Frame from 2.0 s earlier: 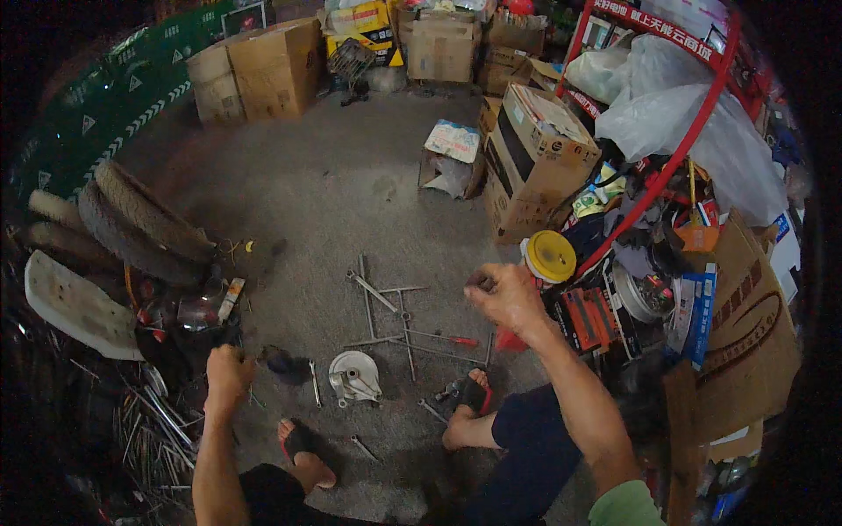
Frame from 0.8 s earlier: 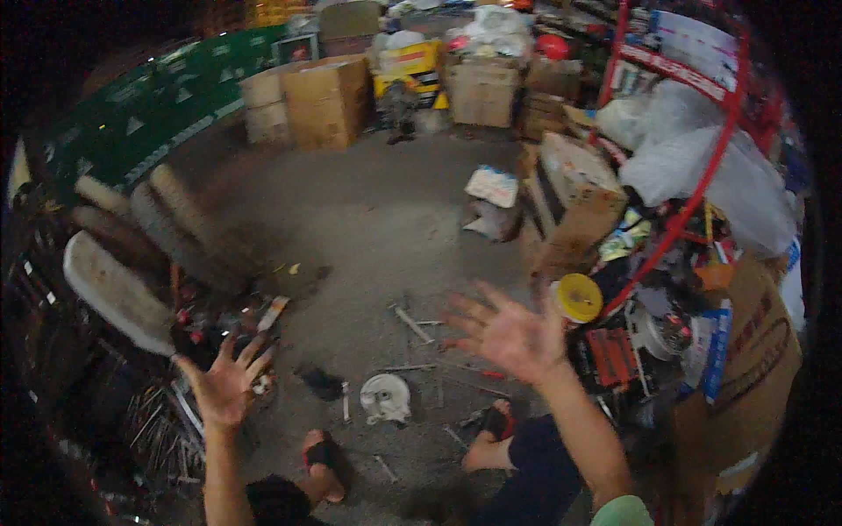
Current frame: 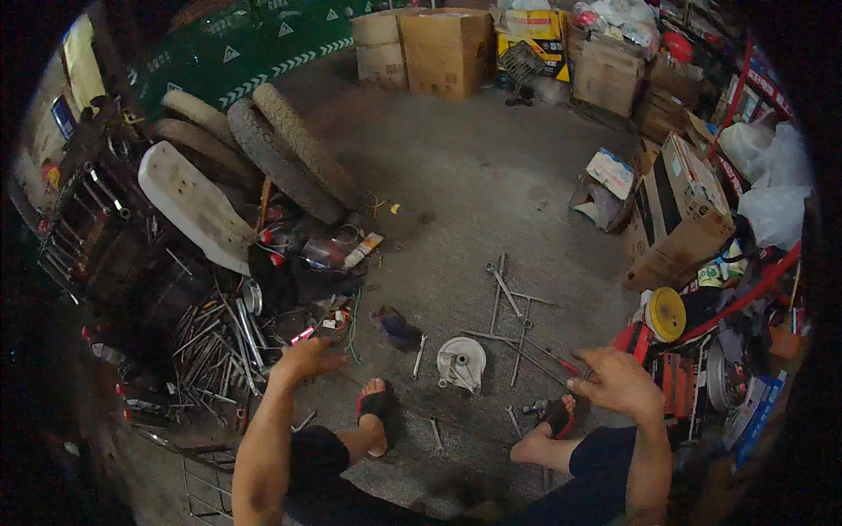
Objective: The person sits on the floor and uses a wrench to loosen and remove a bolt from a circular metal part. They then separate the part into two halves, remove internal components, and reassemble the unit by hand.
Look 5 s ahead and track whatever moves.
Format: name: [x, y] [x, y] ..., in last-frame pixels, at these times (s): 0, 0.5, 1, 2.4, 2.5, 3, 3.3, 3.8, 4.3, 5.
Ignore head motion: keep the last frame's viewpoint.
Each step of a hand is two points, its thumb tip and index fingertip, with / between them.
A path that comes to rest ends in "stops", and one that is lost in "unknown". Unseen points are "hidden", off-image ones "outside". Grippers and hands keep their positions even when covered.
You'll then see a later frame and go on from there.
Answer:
dark cloth rag: [396, 327] [396, 327] [394, 328] [454, 307] [464, 307] [453, 285] [473, 292] [458, 282] [444, 274] [469, 291]
left hand: [345, 362]/[334, 344] [367, 340]/[353, 338] [383, 333]/[376, 331] [439, 296]/[444, 286] [433, 291]/[438, 279] [420, 284]/[414, 259] [405, 268]/[399, 235] [444, 263]/[437, 235] [392, 262]/[401, 257] [451, 287]/[453, 273]
right hand: [574, 391]/[582, 361] [583, 387]/[596, 368] [569, 401]/[579, 379] [456, 309]/[460, 294] [456, 308]/[461, 292] [449, 294]/[454, 268] [442, 300]/[445, 263] [443, 330]/[443, 274] [456, 274]/[453, 266] [462, 263]/[455, 260]

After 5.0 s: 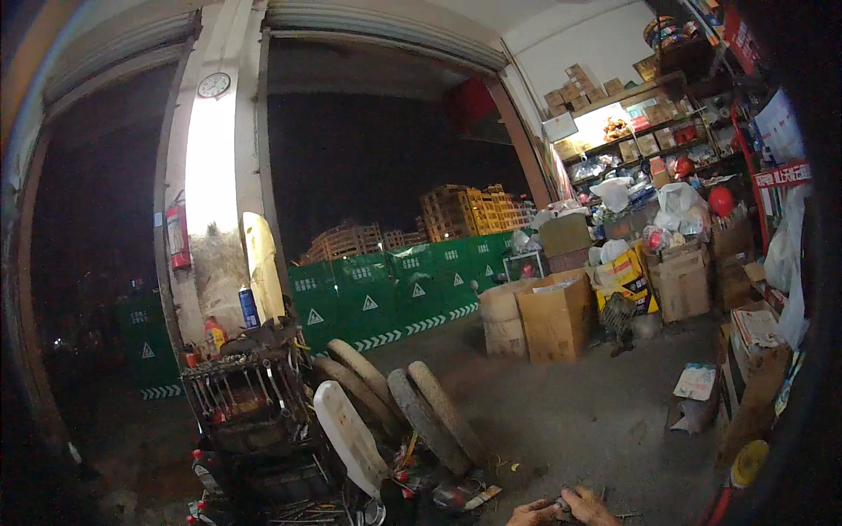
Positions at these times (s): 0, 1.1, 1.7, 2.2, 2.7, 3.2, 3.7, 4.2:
dark cloth rag: [560, 508] [576, 512] outside [467, 515] hidden hidden hidden hidden
left hand: [549, 508]/[553, 502] [573, 506]/[570, 500] [555, 523]/[551, 524] outside/[462, 524] outside stops
right hand: [559, 493]/[555, 493] [575, 504]/[569, 510] [598, 505]/[601, 506] outside/[632, 522] outside stops

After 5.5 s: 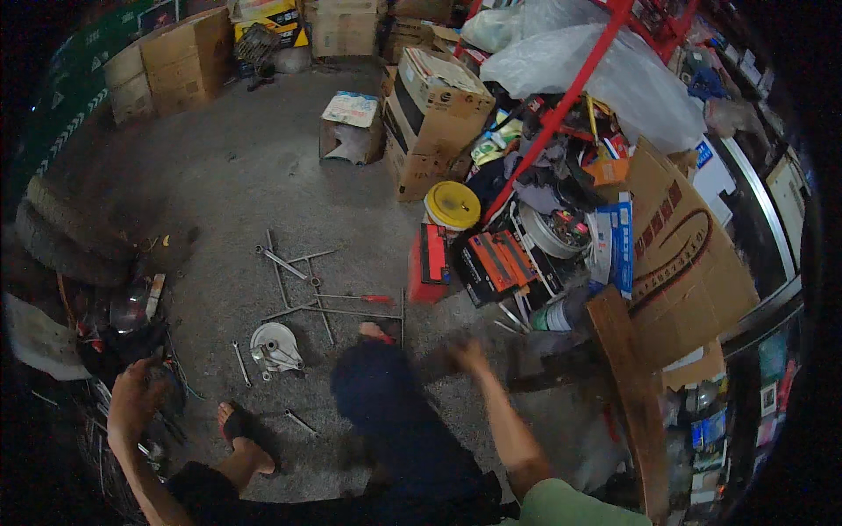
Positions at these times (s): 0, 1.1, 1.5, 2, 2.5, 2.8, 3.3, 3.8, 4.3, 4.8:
round metal drum brake plate: [275, 347] [275, 347] [275, 347] [275, 347] [275, 347] [269, 349] [283, 349] [209, 293] [207, 266] [271, 286]
left hand: [159, 390]/[153, 372] [158, 412]/[147, 387] [168, 412]/[153, 382] [173, 412]/[157, 383] [181, 411]/[167, 390] [181, 431]/[164, 400] [188, 418]/[172, 403] [253, 385]/[260, 364] [246, 349]/[245, 317] [293, 362]/[295, 355]
right hand: [445, 347]/[450, 345] [386, 402]/[389, 393] [374, 405]/[379, 397] [379, 387]/[386, 382] [291, 267]/[299, 261] [258, 381]/[273, 370] [284, 341]/[293, 344] [317, 298]/[302, 311] [328, 308]/[312, 329] [354, 365]/[360, 379]

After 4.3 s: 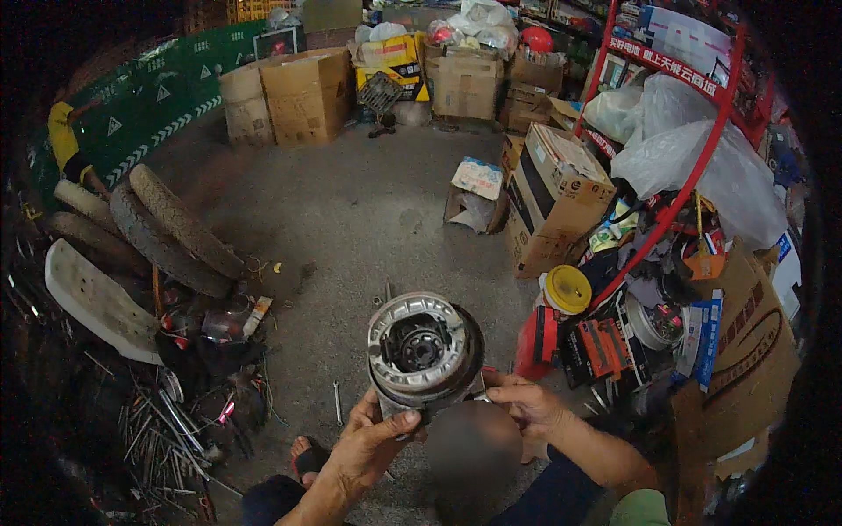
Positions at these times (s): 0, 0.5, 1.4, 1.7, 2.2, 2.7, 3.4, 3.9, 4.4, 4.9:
round metal drum brake plate: [424, 350] [469, 375] [466, 370] [463, 371] [470, 369] [455, 389] [468, 459] [381, 392] [367, 390] [367, 390]
left hand: [418, 414]/[412, 383] [445, 427]/[437, 418] [450, 438]/[439, 420] [450, 443]/[443, 431] [434, 434]/[430, 430] [435, 441]/[434, 450] [372, 418]/[384, 422] [280, 402]/[299, 407] [292, 396]/[309, 401] [271, 404]/[281, 401]
right hand: [493, 388]/[469, 401] [492, 434]/[491, 446] [476, 431]/[471, 430] [470, 431]/[466, 424] [474, 447]/[474, 458] [474, 441]/[471, 453] [484, 459]/[499, 456] [408, 405]/[413, 396] [393, 469]/[388, 453] [397, 483]/[400, 472]

